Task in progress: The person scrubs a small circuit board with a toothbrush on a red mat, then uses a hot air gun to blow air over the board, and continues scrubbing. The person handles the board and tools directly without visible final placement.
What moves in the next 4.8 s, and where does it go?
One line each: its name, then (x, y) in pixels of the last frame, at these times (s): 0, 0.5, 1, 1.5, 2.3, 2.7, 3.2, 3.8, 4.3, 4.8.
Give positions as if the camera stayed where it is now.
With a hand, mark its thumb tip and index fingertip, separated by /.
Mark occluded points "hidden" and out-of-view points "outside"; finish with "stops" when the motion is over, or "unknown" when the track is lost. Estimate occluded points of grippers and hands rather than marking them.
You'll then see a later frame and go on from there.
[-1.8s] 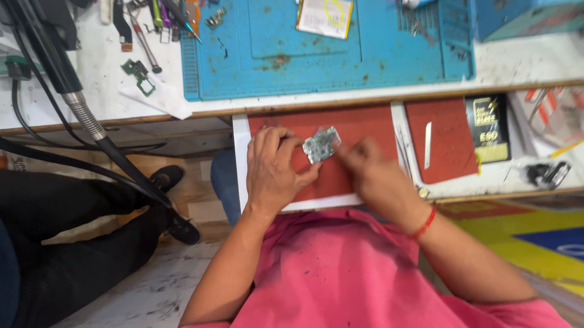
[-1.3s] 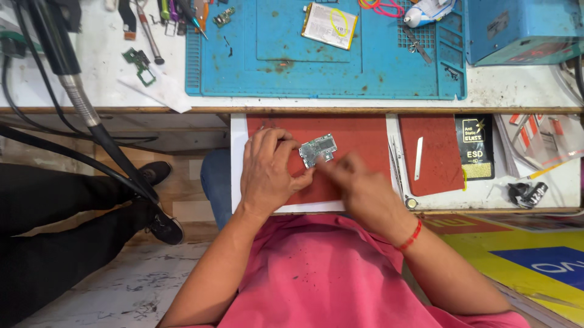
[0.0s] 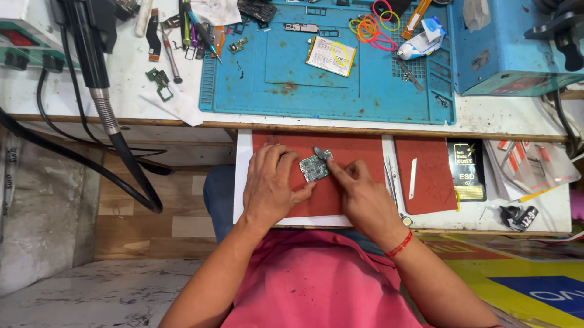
toothbrush: (322, 156) (325, 163) (329, 170) (327, 173) (316, 182) (331, 170) (322, 173) (326, 154) (329, 156) (316, 174)
left hand: (311, 187)/(297, 158) (307, 185)/(296, 162) (317, 191)/(302, 165) (316, 197)/(299, 175) (315, 195)/(301, 172) (319, 197)/(302, 174) (318, 186)/(303, 163) (315, 183)/(302, 162) stops
right hand: (349, 192)/(332, 165) (352, 192)/(335, 166) (357, 193)/(338, 169) (351, 196)/(334, 175) (351, 205)/(327, 177) (356, 204)/(334, 179) (354, 199)/(328, 175) (356, 185)/(335, 159) (359, 191)/(338, 163) (351, 201)/(323, 176)

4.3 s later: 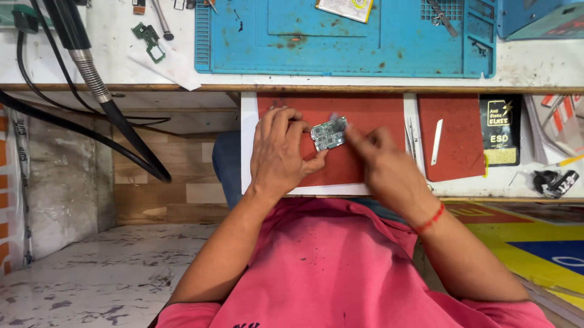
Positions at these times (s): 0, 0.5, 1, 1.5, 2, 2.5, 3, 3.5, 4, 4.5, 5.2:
toothbrush: (340, 124) (327, 145) (330, 148) (329, 147) (332, 144) (329, 145) (337, 135) (339, 124) (342, 120) (341, 120) (345, 122)
right hand: (375, 162)/(351, 131) (366, 173)/(334, 146) (366, 182)/(338, 150) (364, 174)/(334, 146) (368, 172)/(338, 145) (363, 173)/(337, 142) (370, 171)/(347, 139) (366, 162)/(347, 129) (369, 158)/(350, 126) (370, 162)/(350, 128) (376, 161)/(353, 128)

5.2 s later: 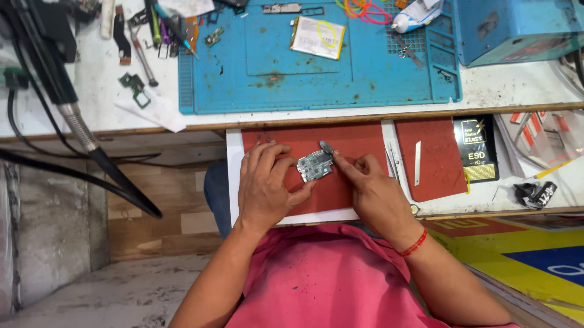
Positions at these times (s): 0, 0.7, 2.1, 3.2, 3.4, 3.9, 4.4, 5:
toothbrush: (328, 149) (312, 169) (313, 175) (319, 175) (318, 168) (313, 176) (309, 173) (316, 166)
right hand: (361, 185)/(337, 155) (342, 191)/(322, 167) (352, 200)/(320, 173) (351, 202)/(327, 176) (354, 199)/(326, 171) (345, 200)/(320, 177) (347, 200)/(319, 172) (340, 194)/(319, 168)

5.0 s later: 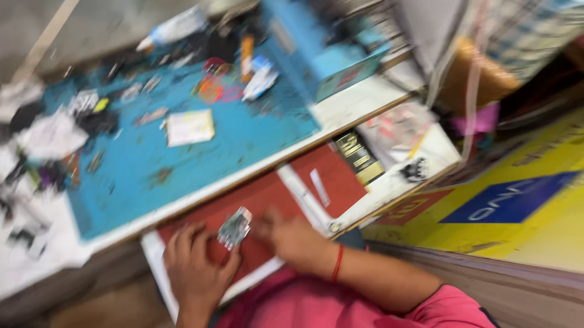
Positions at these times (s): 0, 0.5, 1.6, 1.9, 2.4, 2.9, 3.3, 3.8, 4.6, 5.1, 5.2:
toothbrush: (243, 224) (244, 212) (241, 232) (243, 213) (241, 206) (246, 203) (237, 230) (246, 223) (243, 204) (241, 225) (240, 231)
right hand: (274, 241)/(246, 225) (283, 232)/(254, 215) (287, 238)/(251, 224) (281, 233)/(249, 217) (279, 232)/(251, 217) (283, 231)/(254, 215) (272, 237)/(242, 224) (281, 230)/(254, 218) (279, 231)/(250, 217) (279, 237)/(247, 225) (279, 236)/(246, 223)

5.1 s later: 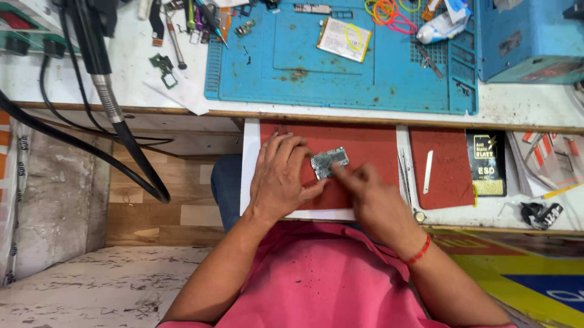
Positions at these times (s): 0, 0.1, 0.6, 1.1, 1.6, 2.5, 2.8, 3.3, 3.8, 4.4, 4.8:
toothbrush: (328, 164) (325, 169) (332, 156) (336, 151) (337, 162) (346, 154) (335, 168) (326, 174) (326, 177) (336, 167) (324, 176)
right hand: (358, 193)/(333, 167) (359, 192)/(334, 165) (359, 191)/(338, 163) (362, 189)/(342, 162) (365, 195)/(344, 166) (372, 194)/(349, 164) (365, 192)/(341, 165) (363, 197)/(341, 170) (363, 200)/(340, 170) (364, 191)/(347, 164) (360, 199)/(338, 171)

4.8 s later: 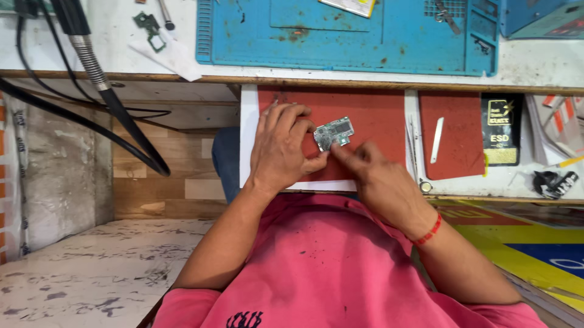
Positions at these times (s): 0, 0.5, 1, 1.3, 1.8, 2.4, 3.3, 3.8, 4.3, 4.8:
toothbrush: (327, 144) (331, 147) (327, 125) (328, 144) (325, 143) (340, 124) (338, 134) (342, 119) (342, 133) (339, 130)
left hand: (324, 153)/(310, 129) (325, 152)/(308, 112) (325, 156)/(311, 117) (325, 152)/(312, 125) stops
right hand: (364, 167)/(341, 138) (354, 176)/(336, 137) (364, 164)/(337, 134) (371, 165)/(344, 139) (366, 165)/(338, 137) (373, 156)/(350, 126) (372, 165)/(350, 133) (370, 159)/(349, 125) (369, 164)/(349, 128) (372, 166)/(350, 130)

